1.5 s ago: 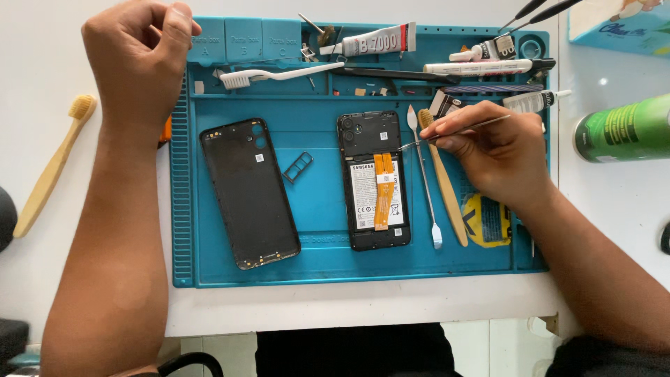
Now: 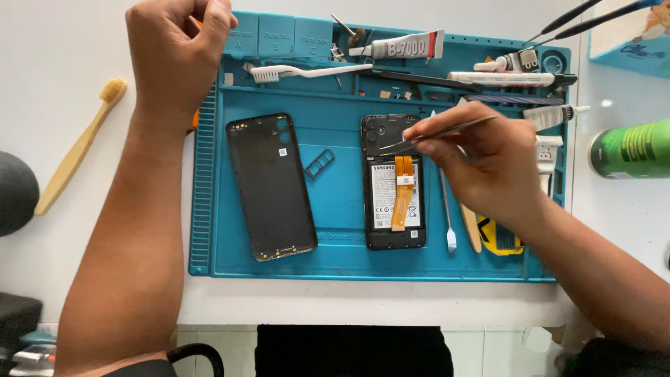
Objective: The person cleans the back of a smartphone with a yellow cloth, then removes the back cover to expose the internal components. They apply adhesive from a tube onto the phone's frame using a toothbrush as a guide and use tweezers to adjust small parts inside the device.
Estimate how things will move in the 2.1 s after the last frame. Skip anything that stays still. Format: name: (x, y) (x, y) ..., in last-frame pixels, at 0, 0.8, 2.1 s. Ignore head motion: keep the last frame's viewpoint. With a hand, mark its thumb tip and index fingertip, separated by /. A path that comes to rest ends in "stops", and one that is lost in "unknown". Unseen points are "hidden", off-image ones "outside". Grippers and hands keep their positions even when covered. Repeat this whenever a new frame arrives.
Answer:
metal tweezers: (438, 133) (417, 140) (426, 137)
left hand: outside/(231, 25) (300, 76)/(306, 70) (347, 148)/(363, 147)
right hand: (427, 153)/(424, 129) (407, 154)/(405, 136) (417, 150)/(417, 133)

